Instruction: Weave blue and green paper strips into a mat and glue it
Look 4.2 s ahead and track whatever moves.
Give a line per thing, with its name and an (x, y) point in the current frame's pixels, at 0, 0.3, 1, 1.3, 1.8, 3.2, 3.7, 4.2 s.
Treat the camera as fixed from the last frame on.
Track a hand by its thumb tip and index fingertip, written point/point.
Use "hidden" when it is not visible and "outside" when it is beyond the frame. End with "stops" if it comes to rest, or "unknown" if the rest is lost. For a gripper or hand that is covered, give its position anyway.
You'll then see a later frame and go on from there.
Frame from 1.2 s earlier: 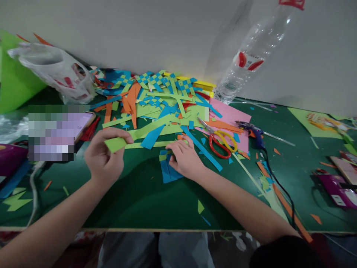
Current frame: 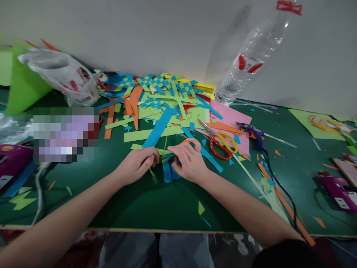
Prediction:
blue and green woven paper mat: (170, 167) (169, 167) (169, 167) (169, 167) (170, 168) (170, 170) (169, 173) (169, 175)
wide green paper strip: (156, 166) (155, 171) (149, 164) (147, 168) (157, 176) (150, 180) (146, 185) (142, 187)
narrow green paper strip: (158, 151) (158, 151) (158, 151) (158, 151) (158, 151) (166, 143) (167, 146) (172, 138)
left hand: (154, 156)/(157, 163) (147, 148)/(154, 148) (147, 145)/(154, 138) (154, 150)/(157, 149) (159, 157)/(163, 157) (161, 163)/(167, 160) (165, 159)/(170, 155) (158, 164)/(169, 144)
right hand: (177, 156)/(166, 149) (177, 156)/(165, 150) (176, 157)/(165, 151) (176, 156)/(166, 150) (175, 156)/(165, 150) (172, 160)/(166, 160) (170, 164)/(165, 163) (169, 165)/(166, 163)

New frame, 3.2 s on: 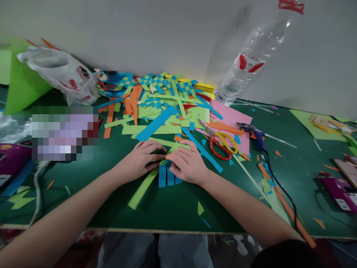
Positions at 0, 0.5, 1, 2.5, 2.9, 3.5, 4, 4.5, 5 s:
blue and green woven paper mat: (169, 170) (169, 173) (169, 175) (173, 167) (172, 160) stops
wide green paper strip: (150, 180) (145, 185) (141, 187) (151, 167) (151, 163) (147, 163) (147, 160) stops
narrow green paper strip: (166, 143) (167, 146) (172, 138) (167, 136) stops
left hand: (160, 163)/(166, 160) (164, 159)/(170, 155) (157, 164)/(169, 144) (157, 170)/(160, 166) (158, 171)/(161, 162) (154, 170)/(160, 157) (143, 155)/(159, 156) (144, 159)/(160, 158) (145, 161)/(159, 159)
right hand: (172, 161)/(166, 160) (169, 164)/(164, 163) (169, 165)/(165, 163) (177, 153)/(169, 152) (179, 150)/(168, 139) (168, 166)/(164, 152) (167, 169)/(162, 154) (166, 172)/(163, 163) (164, 175)/(164, 164)

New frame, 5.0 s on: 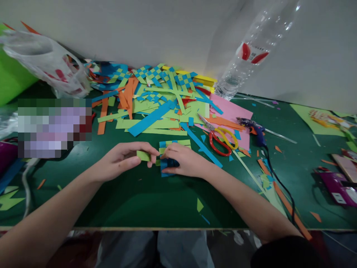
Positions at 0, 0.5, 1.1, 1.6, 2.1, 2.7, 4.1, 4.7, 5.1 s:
wide green paper strip: (144, 156) (142, 159) (161, 162) (168, 161) (172, 161) (175, 160) stops
left hand: (141, 159)/(157, 156) (129, 129)/(142, 141) (158, 165)/(147, 172) (158, 168)/(156, 171) (158, 163)/(160, 165) (161, 169)/(170, 165) (162, 168)/(169, 165) (162, 169)/(172, 162) (162, 169)/(170, 165)
right hand: (162, 172)/(162, 161) (160, 159)/(163, 160) (161, 153)/(166, 160) (163, 151)/(166, 160) (174, 141)/(165, 154) (182, 149)/(181, 149) (178, 168)/(177, 158) (178, 163)/(177, 159) (176, 154)/(176, 157)

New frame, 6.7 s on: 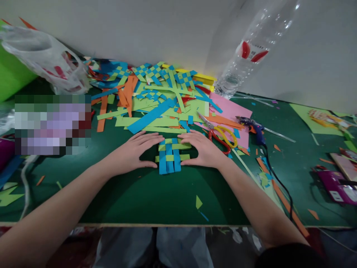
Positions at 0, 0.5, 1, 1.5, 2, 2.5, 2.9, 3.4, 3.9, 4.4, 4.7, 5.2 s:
left hand: (158, 166)/(164, 139) (162, 164)/(166, 141) (163, 164)/(166, 144) (164, 170)/(176, 156) (161, 164)/(170, 143) (161, 160)/(169, 146) (162, 161)/(171, 150) (161, 162)/(172, 151) (162, 162)/(172, 148) (162, 164)/(174, 157) (161, 161)/(170, 142) (160, 158)/(169, 148)
right hand: (181, 166)/(179, 145) (181, 164)/(178, 146) (180, 163)/(179, 147) (183, 159)/(180, 147) (182, 160)/(177, 145) (181, 161)/(175, 146) (179, 167)/(173, 146) (182, 165)/(180, 151) (182, 159)/(179, 150) stops

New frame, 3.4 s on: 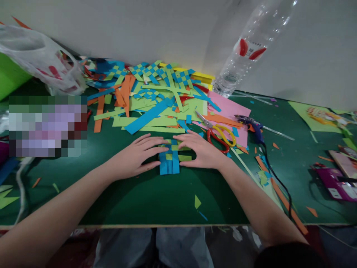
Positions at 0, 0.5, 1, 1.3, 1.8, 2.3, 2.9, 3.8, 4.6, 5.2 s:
blue and green woven paper mat: (170, 157) (169, 156) (171, 157) (169, 157) (169, 157) (171, 158) (157, 168) stops
wide green paper strip: (171, 157) (170, 156) (172, 155) (170, 155) (170, 154) (171, 155) (158, 165) stops
left hand: (159, 162)/(169, 150) (160, 162)/(169, 148) (159, 164)/(172, 157) (159, 162)/(168, 142) (158, 158)/(167, 148) (160, 160)/(167, 149) (161, 163)/(167, 143) (157, 155)/(159, 146) (154, 149)/(154, 147) (157, 150)/(157, 145)
right hand: (180, 164)/(178, 151) (180, 159)/(177, 150) (180, 156)/(177, 152) (180, 159)/(178, 152) (178, 158)/(178, 152) (181, 158)/(180, 153) (171, 170)/(166, 160) (170, 170)/(166, 160) (169, 170)/(163, 157) (170, 170)/(168, 160)

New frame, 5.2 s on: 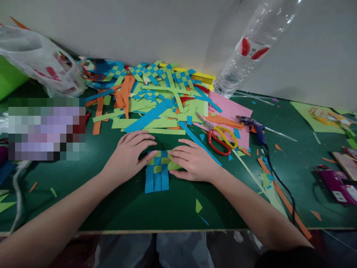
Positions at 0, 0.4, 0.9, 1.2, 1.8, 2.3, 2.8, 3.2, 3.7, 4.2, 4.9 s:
blue and green woven paper mat: (158, 170) (158, 171) (156, 171) (156, 171) (156, 171) (157, 172) (157, 161) (157, 163) (158, 162) (159, 163) (162, 164)
wide green paper strip: (158, 169) (158, 169) (158, 169) (158, 169) (157, 170) (158, 170) (158, 159) (158, 159) (159, 160) (159, 161) (162, 162)
left hand: (157, 152)/(157, 147) (159, 161)/(155, 152) (159, 160)/(156, 151) (159, 160)/(156, 152) (160, 161)/(161, 152) (161, 158)/(162, 152) (155, 149)/(161, 142) (159, 154)/(163, 146) (159, 154)/(163, 144) (158, 155)/(164, 148) (155, 152)/(162, 148)
right hand: (170, 173)/(169, 163) (170, 171)/(170, 162) (168, 171)/(169, 163) (168, 171)/(170, 164) (169, 169)/(171, 164) (169, 168)/(170, 164) (169, 165)/(170, 154) (169, 170)/(170, 162) (173, 166)/(175, 164) (172, 169)/(177, 167) (174, 163)/(177, 162)

